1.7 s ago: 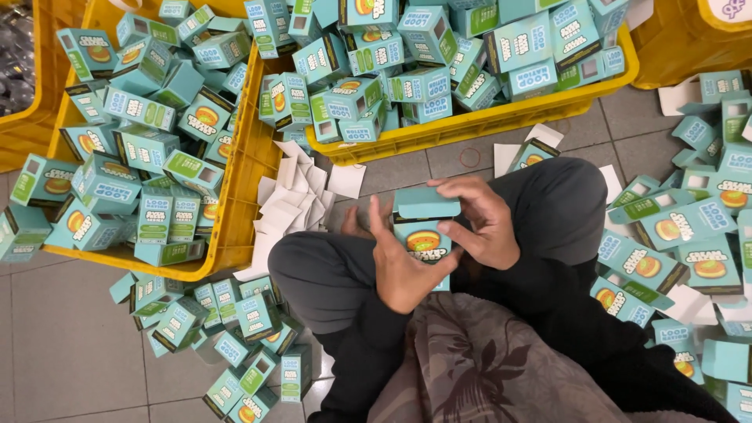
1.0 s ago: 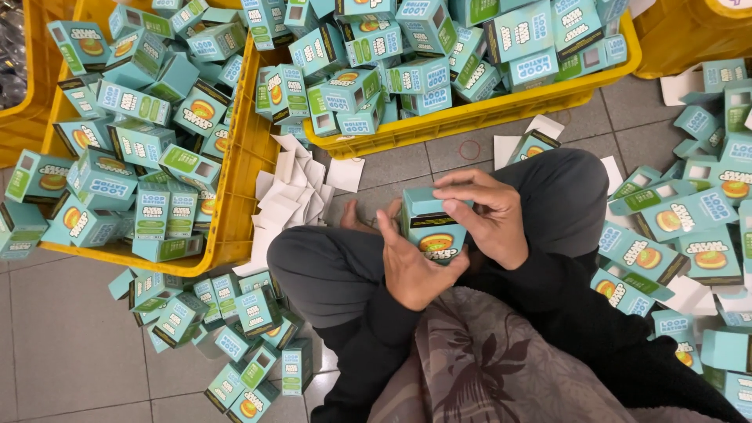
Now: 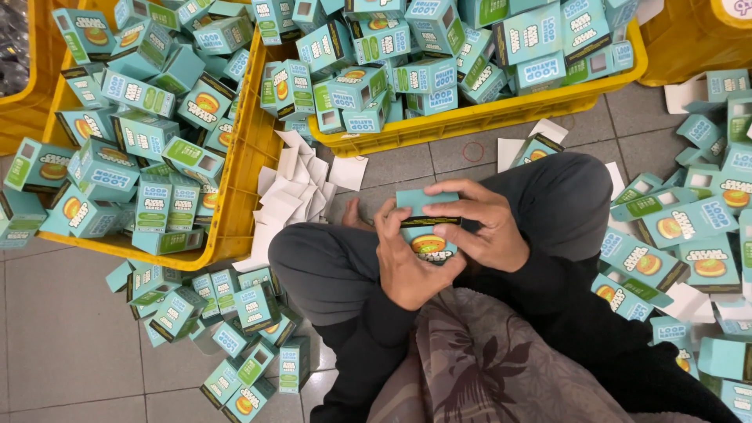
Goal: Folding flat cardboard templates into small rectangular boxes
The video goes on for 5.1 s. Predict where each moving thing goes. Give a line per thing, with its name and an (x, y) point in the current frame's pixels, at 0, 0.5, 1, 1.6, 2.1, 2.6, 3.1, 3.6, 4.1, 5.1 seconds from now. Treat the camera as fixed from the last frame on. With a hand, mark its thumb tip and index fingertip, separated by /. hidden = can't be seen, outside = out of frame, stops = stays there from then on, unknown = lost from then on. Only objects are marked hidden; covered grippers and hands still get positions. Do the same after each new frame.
teal printed cardboard box: (430, 226) (421, 219) (301, 184) (274, 192) (277, 186) (357, 188) (375, 206) (378, 201) (383, 198) (378, 183)
white cardboard insert: hidden hidden hidden hidden (358, 169) (415, 186) (415, 186) (417, 179) (449, 167) (448, 163)
left hand: (458, 243)/(406, 210) (451, 235)/(396, 205) (283, 184)/(309, 169) (255, 195)/(286, 175) (258, 189)/(279, 176) (338, 174)/(348, 175) (369, 179)/(383, 190) (365, 178)/(382, 184) (363, 177)/(379, 185) (355, 174)/(370, 181)
right hand: (433, 229)/(424, 210) (426, 225)/(433, 208) (375, 185)/(366, 166) (312, 195)/(314, 196) (376, 171)/(371, 165) (434, 184)/(426, 166) (430, 186)/(425, 170) (432, 178)/(427, 160) (471, 150)/(469, 148) (440, 176)/(450, 139)

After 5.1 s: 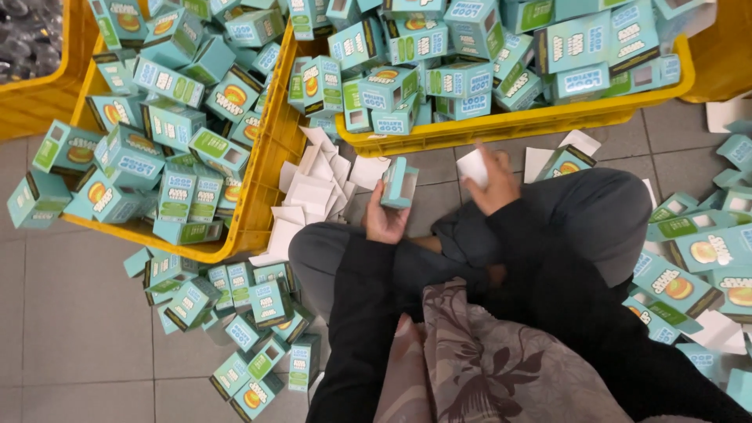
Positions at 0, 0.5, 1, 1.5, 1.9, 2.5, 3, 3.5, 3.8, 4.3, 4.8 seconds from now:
teal printed cardboard box: (399, 183) (397, 180) (399, 180) (401, 183) (403, 181) (402, 185) (404, 182) (413, 202) (434, 191) (455, 233) (448, 244)
white cardboard insert: (474, 168) (419, 180) hidden hidden hidden hidden hidden hidden hidden hidden hidden
left hand: (378, 173)/(391, 181) (377, 173)/(393, 182) (380, 171)/(395, 183) (382, 173)/(398, 184) (381, 170)/(398, 182) (386, 173)/(403, 184) (382, 172)/(402, 182) (389, 171)/(423, 191) (416, 231)/(379, 177) (460, 259)/(439, 220) (487, 275)/(418, 216)
right hand: (464, 181)/(478, 145) (427, 185)/(418, 172) (414, 169)/(411, 179) (415, 181)/(409, 185) (417, 186)/(423, 202) (408, 183)/(417, 200) (413, 186)/(421, 201) (433, 211)/(415, 168) (448, 224)/(456, 164) (469, 257)/(472, 220) (458, 240)/(477, 236)

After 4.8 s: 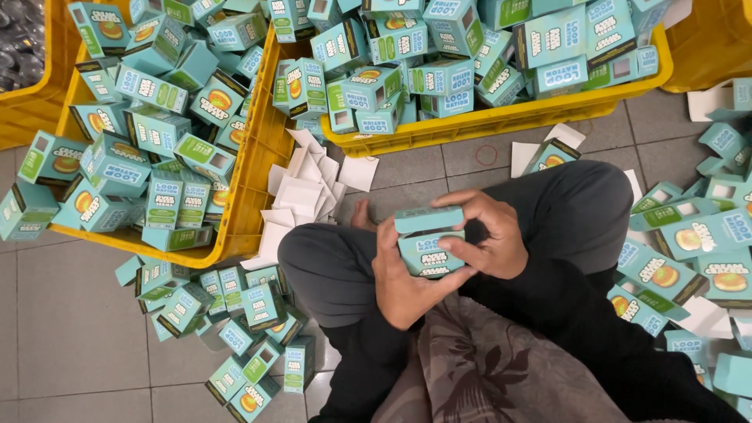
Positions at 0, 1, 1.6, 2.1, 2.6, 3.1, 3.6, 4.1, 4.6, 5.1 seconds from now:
teal printed cardboard box: (431, 243) (425, 239) (416, 237) (419, 234) (424, 236) (443, 254) (418, 228) (453, 230) (299, 117) hidden
left hand: (472, 272)/(400, 216) (456, 256)/(380, 206) (446, 245)/(390, 208) (451, 246)/(398, 219) (457, 251)/(408, 231) (425, 238)/(428, 224) (398, 224)/(396, 209) (451, 244)/(422, 209) (314, 134)/(268, 106) (238, 32)/(193, 6)
right hand: (441, 239)/(460, 234) (439, 221)/(424, 211) (424, 242)/(418, 216) (429, 240)/(423, 222) (431, 234)/(436, 232) (448, 211)/(439, 220) (428, 227)/(425, 203) (493, 188)/(468, 150) (454, 240)/(457, 201) (470, 256)/(463, 230)

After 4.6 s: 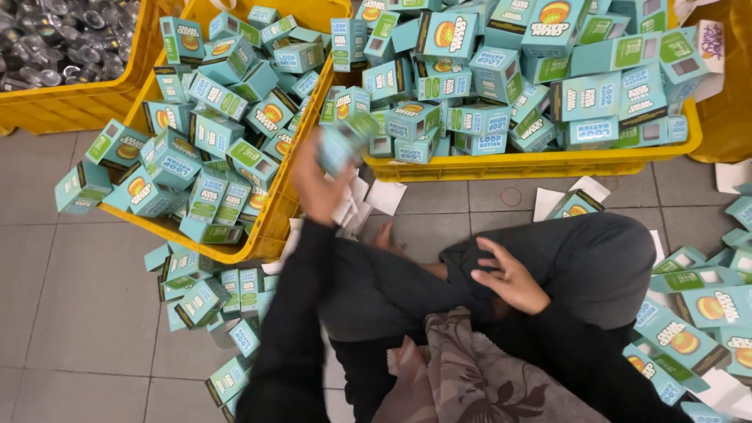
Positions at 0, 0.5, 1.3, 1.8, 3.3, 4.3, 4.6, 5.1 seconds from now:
teal printed cardboard box: hidden hidden (668, 323) (663, 304) (451, 223) (450, 219) (436, 214) (450, 239)
left hand: (355, 160)/(319, 131) (303, 65)/(271, 40) (363, 210)/(353, 204) (371, 213)/(359, 208) (458, 226)/(443, 227) (463, 236)/(430, 205) (466, 238)/(426, 202) (431, 229)/(433, 213)
right hand: (474, 277)/(480, 239) (488, 295)/(483, 269) (666, 320)/(688, 293) (659, 335)/(678, 291) (462, 222)/(460, 217) (467, 228)/(465, 233) (438, 234)/(431, 225) (461, 232)/(480, 189)

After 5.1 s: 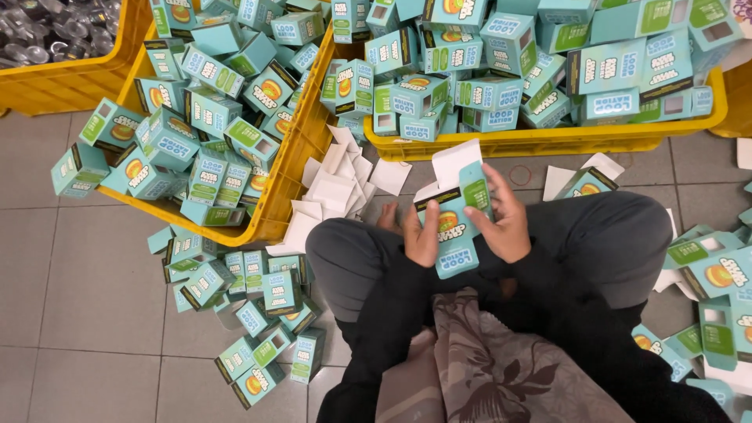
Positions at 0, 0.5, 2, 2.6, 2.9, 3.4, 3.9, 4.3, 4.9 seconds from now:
teal printed cardboard box: (454, 217) (462, 232) (465, 237) (468, 237) stops
left hand: (434, 207)/(436, 191) (437, 232)/(418, 187) (506, 270)/(439, 193) (493, 254)/(440, 199) (493, 254)/(432, 197) (494, 251)/(419, 195) (494, 252)/(422, 197) (492, 247)/(444, 196) (493, 245)/(448, 203)
right hand: (466, 211)/(487, 165) (467, 240)/(485, 177) (475, 220)/(494, 207) (491, 199)/(485, 197) (491, 191)/(488, 187) (484, 202)/(484, 194) (486, 204)/(481, 201) (480, 227)/(475, 210) (479, 227)/(478, 203)

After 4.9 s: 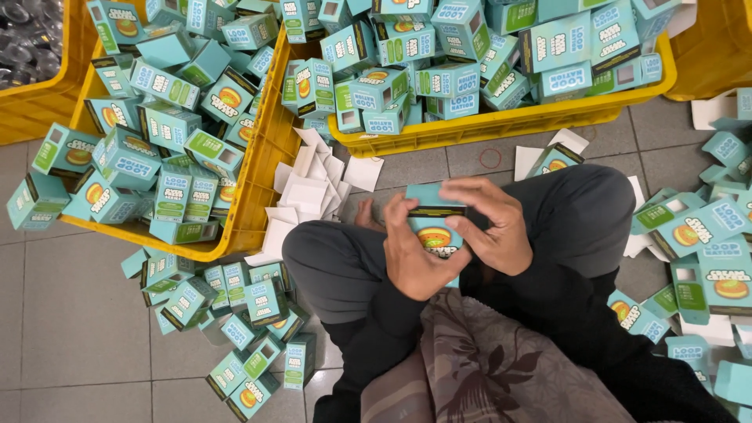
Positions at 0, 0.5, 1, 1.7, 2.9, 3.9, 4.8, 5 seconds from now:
teal printed cardboard box: (436, 223) (440, 243) (417, 209) (397, 186) (319, 158) (423, 218) (464, 254) (454, 250)
white cardboard insert: hidden hidden hidden hidden hidden (477, 215) (469, 262) (467, 274)
left hand: (462, 234)/(412, 197) (469, 262)/(418, 200) (390, 186)/(434, 198) (421, 202)/(379, 182) (335, 164)/(303, 155) (440, 229)/(415, 201) (459, 248)/(440, 235) (455, 245)/(431, 231)
right hand: (445, 218)/(442, 194) (445, 216)/(445, 212) (439, 259)/(420, 171) (419, 189)/(419, 179) (331, 196)/(333, 175) (479, 217)/(474, 201) (485, 261)/(482, 269) (472, 253)/(478, 262)

